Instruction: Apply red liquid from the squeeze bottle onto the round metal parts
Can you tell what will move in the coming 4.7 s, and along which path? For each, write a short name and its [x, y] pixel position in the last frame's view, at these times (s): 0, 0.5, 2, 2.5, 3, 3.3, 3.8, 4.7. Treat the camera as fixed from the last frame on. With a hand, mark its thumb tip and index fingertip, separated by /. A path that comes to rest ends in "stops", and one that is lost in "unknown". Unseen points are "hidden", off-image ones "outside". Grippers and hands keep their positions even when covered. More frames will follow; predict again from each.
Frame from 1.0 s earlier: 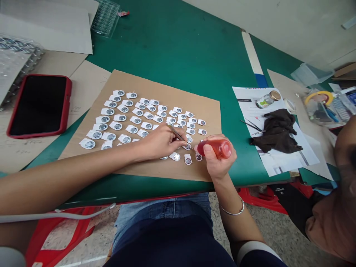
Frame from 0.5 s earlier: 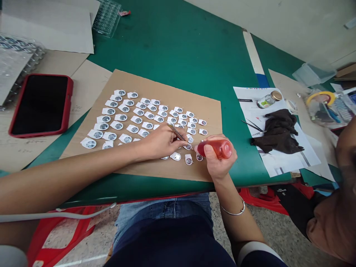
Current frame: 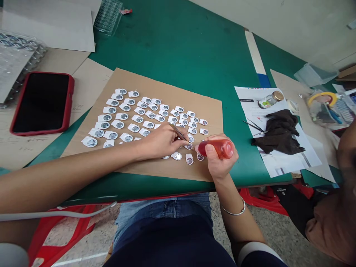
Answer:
red squeeze bottle: [216, 148] [215, 149] [255, 98] [239, 114] [215, 119] [212, 120] stops
tweezers with yellow label: [179, 133] [179, 134] [178, 121] [179, 134] [172, 156] [172, 166] stops
left hand: [188, 142]/[189, 143] [188, 142]/[189, 145] [193, 130]/[193, 128] [188, 137]/[191, 137] [185, 146]/[186, 149] [186, 148]/[184, 152] stops
right hand: [206, 147]/[209, 141] [205, 146]/[209, 142] [261, 91]/[243, 96] [236, 107]/[229, 116] [204, 118]/[206, 121] [200, 120]/[202, 123] stops

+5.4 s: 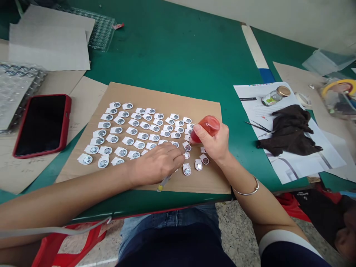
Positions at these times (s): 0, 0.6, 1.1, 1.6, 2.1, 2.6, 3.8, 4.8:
red squeeze bottle: [206, 128] [208, 129] [214, 127] [282, 121] [295, 123] [286, 126] stops
tweezers with yellow label: [166, 179] [167, 168] [166, 165] [165, 159] stops
plain steel tweezers: [259, 126] [259, 126] [259, 126] [259, 126] [259, 126] [258, 123] [279, 126] [262, 155]
left hand: [179, 160]/[178, 164] [180, 157]/[181, 162] [181, 156]/[181, 161] [181, 154]/[184, 157] [183, 152]/[185, 151] [184, 154]/[187, 153] [181, 155]/[185, 158] [182, 155]/[186, 154]
right hand: [194, 127]/[199, 131] [194, 128]/[200, 132] [201, 125]/[207, 128] [263, 119]/[283, 107] [300, 126]/[301, 113] [267, 124]/[263, 121] [292, 115]/[276, 121] [266, 144]/[240, 137]

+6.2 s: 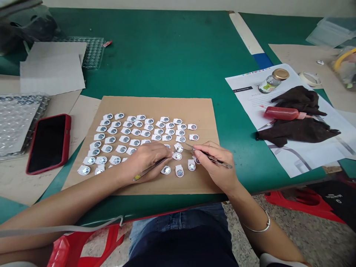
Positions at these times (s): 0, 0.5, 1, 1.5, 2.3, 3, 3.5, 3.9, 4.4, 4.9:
red squeeze bottle: [283, 113] [283, 113] [283, 113] [283, 113] [283, 113] [283, 113] [268, 110] [300, 106] [208, 149] [202, 148]
tweezers with yellow label: [150, 168] [150, 168] [151, 170] [151, 169] [151, 168] [150, 167] [151, 169] [156, 160] stops
plain steel tweezers: [209, 157] [206, 156] [208, 157] [209, 156] [279, 141] [229, 152] stops
dark brown cloth: [298, 122] [298, 122] [298, 122] [298, 122] [298, 122] [292, 116] [261, 127] stops
right hand: [198, 154]/[193, 148] [196, 155]/[191, 147] [197, 154]/[191, 149] [198, 154]/[192, 151] [269, 137]/[276, 130] [284, 128]/[283, 113] [257, 116]/[275, 113] [304, 103]/[318, 94] [200, 145]/[206, 139] [192, 145]/[198, 141]

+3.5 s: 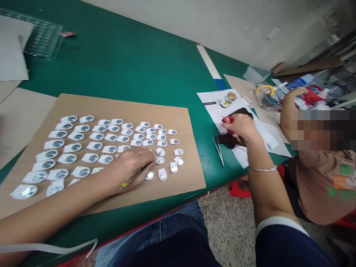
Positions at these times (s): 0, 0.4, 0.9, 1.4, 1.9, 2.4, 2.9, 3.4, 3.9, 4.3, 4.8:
red squeeze bottle: [228, 121] [240, 118] [181, 148] [175, 148] [171, 148] [173, 150] [172, 150] [173, 151] [172, 153] stops
tweezers with yellow label: [135, 176] [141, 165] [139, 165] [139, 167] [140, 167] [139, 167] [139, 168] [139, 167] [141, 166] [141, 167] [142, 163]
right hand: [222, 125]/[232, 123] [247, 116]/[253, 112] [185, 147]/[189, 142] [177, 148]/[182, 144] [174, 148]/[179, 143] [175, 149]/[179, 145] [172, 149]/[178, 145] [173, 151]/[178, 147] [172, 153]/[178, 148] stops

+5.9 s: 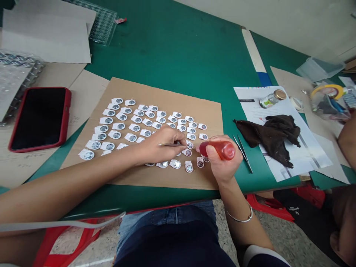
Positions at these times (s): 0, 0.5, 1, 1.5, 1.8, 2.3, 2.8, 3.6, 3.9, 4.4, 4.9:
red squeeze bottle: [217, 150] [215, 150] [222, 147] [253, 98] [235, 112] [229, 115] [213, 121] [211, 122] [211, 121] [212, 120] [214, 119]
tweezers with yellow label: [172, 145] [172, 144] [171, 144] [181, 133] [179, 143] [180, 145] [184, 172] [184, 174] [184, 173] [183, 173] [179, 160]
left hand: [183, 148]/[186, 150] [182, 147]/[185, 149] [183, 147]/[185, 150] [195, 134]/[196, 135] [190, 140]/[193, 141] [189, 141]/[191, 145] [190, 148]/[189, 152] [190, 148]/[189, 152] [191, 148]/[191, 152] [190, 148]/[190, 153] [187, 146]/[186, 151]
right hand: [205, 147]/[211, 143] [204, 147]/[210, 143] [217, 144]/[219, 140] [256, 87]/[244, 93] [232, 104]/[227, 110] [223, 109]/[221, 112] [200, 123]/[204, 121] [199, 124]/[203, 121] [199, 122]/[203, 121] [200, 120]/[205, 120] [201, 121]/[207, 120]

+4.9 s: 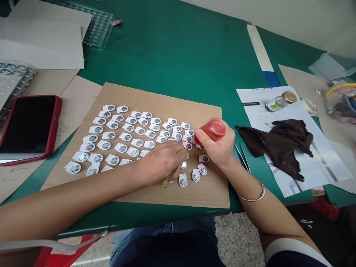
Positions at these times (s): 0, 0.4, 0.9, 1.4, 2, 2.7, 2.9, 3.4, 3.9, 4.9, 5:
red squeeze bottle: [211, 131] [211, 132] [207, 132] [233, 152] [220, 151] [218, 152] [218, 152] [218, 152] [218, 152] [214, 152] [214, 152]
tweezers with yellow label: [171, 176] [170, 167] [170, 155] [171, 151] [171, 154] [171, 153] [171, 154] [171, 151] [171, 148] [168, 141] [169, 141]
left hand: [181, 159]/[180, 164] [181, 157]/[183, 161] [182, 153]/[184, 157] [184, 151]/[184, 156] [183, 153]/[182, 158] [183, 152]/[183, 157] [183, 152]/[183, 156] [183, 151]/[184, 155] [183, 150]/[184, 152] stops
right hand: [196, 132]/[203, 131] [195, 133]/[204, 132] [190, 139]/[200, 134] [219, 149]/[227, 142] [208, 150]/[214, 143] [205, 151]/[213, 144] [205, 151]/[213, 145] [206, 152]/[213, 144] [206, 152]/[212, 144] [202, 153]/[208, 144] [202, 153]/[209, 144]

